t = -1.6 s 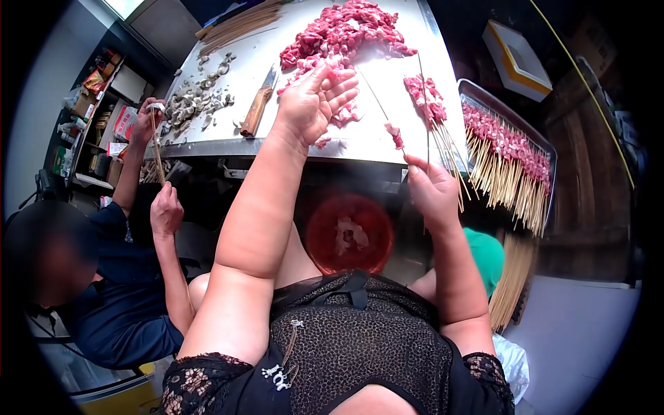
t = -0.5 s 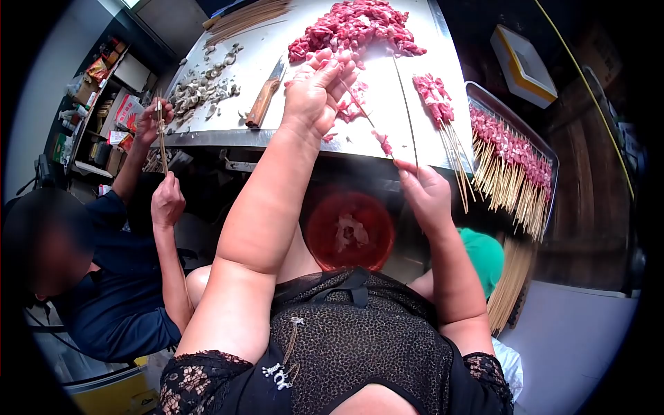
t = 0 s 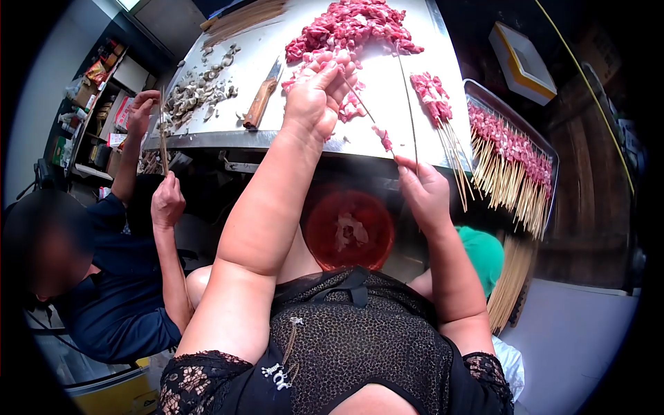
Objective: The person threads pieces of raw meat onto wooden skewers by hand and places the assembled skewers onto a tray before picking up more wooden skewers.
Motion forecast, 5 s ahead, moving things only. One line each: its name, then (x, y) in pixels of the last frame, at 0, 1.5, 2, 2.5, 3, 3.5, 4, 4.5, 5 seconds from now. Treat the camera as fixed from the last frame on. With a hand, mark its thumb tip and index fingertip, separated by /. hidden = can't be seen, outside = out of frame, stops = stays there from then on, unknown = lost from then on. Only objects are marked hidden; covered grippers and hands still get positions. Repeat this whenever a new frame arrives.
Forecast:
wooden skewer: (381, 135) (391, 131) (385, 129) (406, 120) (407, 120) (408, 121) (406, 125) (393, 129) (384, 132)
wooden skewer: (412, 124) (423, 123) (416, 123) (440, 117) (442, 118) (443, 119) (439, 122) (423, 126) (415, 127)
red raw meat piece: (338, 66) (352, 78) (360, 82) (395, 94) (397, 95) (399, 95) (395, 100) (381, 106) (370, 109)
left hand: (334, 63)/(334, 56) (345, 74)/(359, 76) (350, 73)/(366, 72) (362, 113)/(357, 110) (336, 71)/(344, 68) (362, 78)/(363, 69) (359, 81)/(357, 81) (331, 61)/(336, 64) (330, 59)/(341, 60)
right hand: (402, 171)/(397, 160) (414, 169)/(408, 159) (406, 166)/(400, 156) (421, 159)/(416, 145) unknown

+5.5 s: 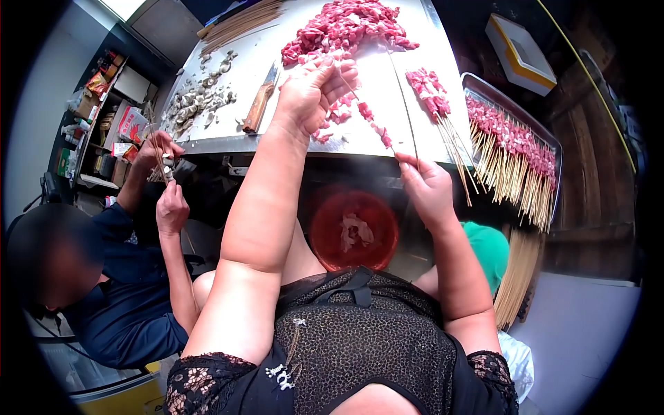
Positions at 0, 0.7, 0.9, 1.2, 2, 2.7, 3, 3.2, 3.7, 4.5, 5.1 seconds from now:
wooden skewer: (380, 131) (383, 128) (381, 126) (382, 124) (414, 115) (391, 123) (391, 124) (397, 122) (393, 125) (388, 133) (385, 116)
wooden skewer: (410, 124) (410, 122) (411, 120) (415, 120) (449, 115) (427, 120) (425, 122) (431, 121) (427, 120) (408, 134) (408, 132)
red raw meat piece: (365, 110) (367, 107) (366, 105) (367, 101) (373, 100) (380, 100) (378, 102) (385, 97) hidden hidden hidden
pale pink meat piece: (337, 64) (347, 69) (351, 69) (359, 79) (402, 82) (369, 80) (367, 82) (376, 79) hidden hidden hidden
left hand: (326, 60)/(341, 61) (340, 70)/(351, 67) (345, 69)/(355, 66) (350, 76)/(363, 73) (345, 79)/(349, 70) (335, 63)/(347, 61) (344, 66)/(350, 67) (346, 66)/(348, 63) (363, 70)/(375, 75) (372, 88)/(389, 95) (332, 69)/(369, 73)
right hand: (404, 168)/(398, 157) (406, 162)/(402, 152) (402, 162)/(396, 152) (399, 159)/(391, 149) (428, 154)/(420, 140) (413, 162)/(405, 151) (411, 163)/(403, 153) (412, 162)/(406, 150) (410, 161)/(406, 148) (398, 157)/(395, 145) (393, 159)/(390, 144)

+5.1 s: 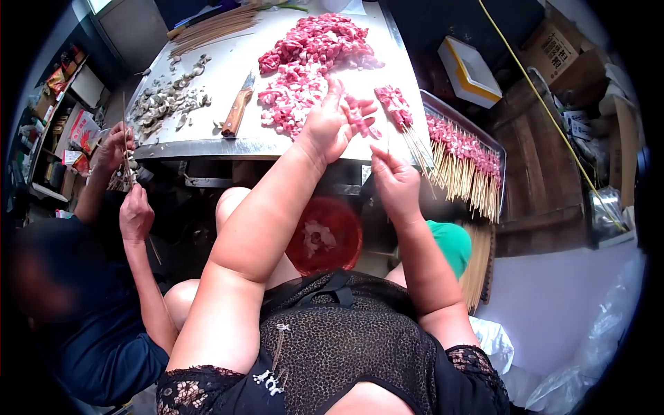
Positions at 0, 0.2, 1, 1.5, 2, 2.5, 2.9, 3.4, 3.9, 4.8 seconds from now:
wooden skewer: (361, 124) (354, 131) (378, 122) (409, 128) (407, 126) (407, 126) (407, 126) (407, 126) hidden hidden
wooden skewer: (387, 137) (393, 136) (418, 130) (416, 125) (415, 120) (383, 138) (367, 134) (351, 134) (352, 135) (358, 134)
small pink meat piece: (375, 133) (375, 133) (375, 133) (375, 133) (358, 113) (341, 93) (333, 83) (327, 85) (329, 86) (343, 98)
left hand: (329, 79)/(354, 87) (327, 72)/(350, 81) (355, 90)/(372, 110) (300, 66)/(305, 62) (375, 129)/(373, 127) (337, 93)/(345, 82) (333, 82)/(333, 83) (322, 79)/(330, 84) (321, 82)/(333, 85) (337, 90)/(348, 93)
right hand: (374, 160)/(371, 147) (366, 173)/(363, 158) (395, 173)/(387, 162) (437, 142)/(434, 135) (412, 160)/(400, 159) (392, 167)/(389, 153) (385, 171)/(381, 157) (375, 174)/(371, 160) (376, 174)/(372, 159) (376, 167)/(372, 154)

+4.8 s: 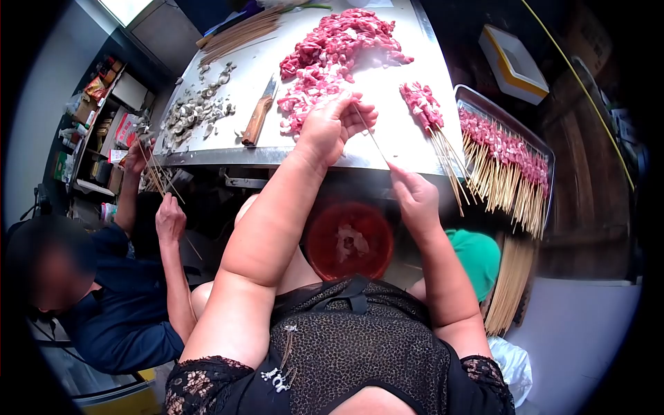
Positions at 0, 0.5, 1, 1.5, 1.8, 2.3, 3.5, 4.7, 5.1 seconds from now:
wooden skewer: (375, 141) (394, 131) (395, 132) (398, 132) (392, 133) (386, 137) (381, 143) (393, 127) (395, 126)
small pink meat piece: (354, 103) (389, 116) (388, 118) (391, 115) (385, 118) (379, 122) (369, 130) (385, 109) (388, 110)
pale pink meat piece: hidden hidden hidden hidden hidden (321, 81) (344, 88) (375, 90) (379, 91)
left hand: (346, 94)/(360, 97) (315, 88)/(308, 79) (312, 101)/(311, 88) (294, 92)/(291, 81) (333, 102)/(323, 96) (321, 77)/(325, 79) (339, 82)/(350, 84) (367, 118)/(372, 116) (328, 104)/(331, 95)
right hand: (395, 179)/(391, 163) (409, 175)/(405, 158) (410, 176)/(406, 160) (412, 175)/(409, 159) (406, 176)/(404, 160) (404, 177)/(400, 162) (406, 180)/(402, 163) (408, 165)/(403, 150) unknown

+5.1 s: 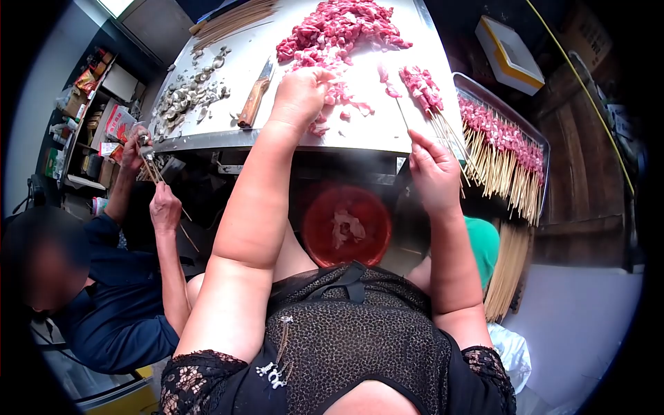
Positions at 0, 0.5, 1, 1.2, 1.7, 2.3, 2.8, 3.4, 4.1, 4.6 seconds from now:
wooden skewer: (397, 107) (400, 106) (385, 124) (387, 124) (384, 124) (382, 124) (387, 120) (390, 129) (382, 111) (382, 123)
small pink meat piece: (390, 90) (393, 91) (374, 111) (377, 111) (376, 114) (372, 108) (380, 110) (384, 122) (378, 103) (376, 115)
pink raw meat piece: hidden hidden (354, 85) (357, 80) (358, 88) (367, 85) (374, 90) (373, 105) (372, 93) (369, 104)
left hand: (329, 84)/(331, 76) (364, 74)/(363, 100) (349, 67)/(357, 65) (344, 71)/(353, 62) (335, 61)/(352, 57) (349, 71)/(365, 69) (354, 72)/(368, 69) (343, 68)/(363, 65) (351, 72)/(373, 69) (322, 61)/(348, 60)

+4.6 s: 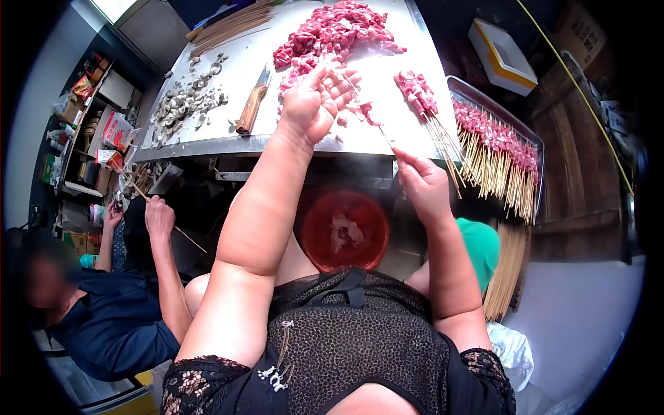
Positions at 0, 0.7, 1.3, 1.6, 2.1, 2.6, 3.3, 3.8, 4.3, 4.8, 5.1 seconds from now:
wooden skewer: (379, 127) (378, 130) (371, 127) (355, 134) (396, 117) (407, 114) (384, 124) (377, 128) (382, 133) (386, 132) (386, 130)
small pink meat piece: (372, 119) (372, 123) (365, 118) (349, 126) (394, 110) (404, 104) (381, 117) (372, 120) (377, 127) (380, 126) (380, 122)
pink raw meat piece: (365, 109) (363, 111) (358, 107) (342, 115) (390, 97) (400, 93) (374, 104) (364, 109) (369, 116) (372, 114) (373, 110)
marbled raw meat piece: hidden hidden hidden hidden hidden hidden (347, 68) (341, 67) (354, 85) (356, 82) (365, 84)
left hand: (320, 67)/(344, 66) (335, 73)/(352, 70) (341, 92)/(356, 98) (321, 81)/(338, 80) (358, 51)/(354, 43) (357, 62)/(357, 61) (341, 64)/(345, 67) (333, 60)/(333, 57) (348, 76)/(351, 70) (345, 71)/(355, 72) (346, 72)/(363, 74)
right hand: (401, 164)/(394, 152) (398, 165)/(394, 152) (387, 163)/(381, 150) (376, 167)/(370, 154) (407, 158)/(401, 143) (419, 154)/(412, 138) (402, 161)/(395, 148) (396, 160)/(390, 148) (405, 167)/(401, 153) stops

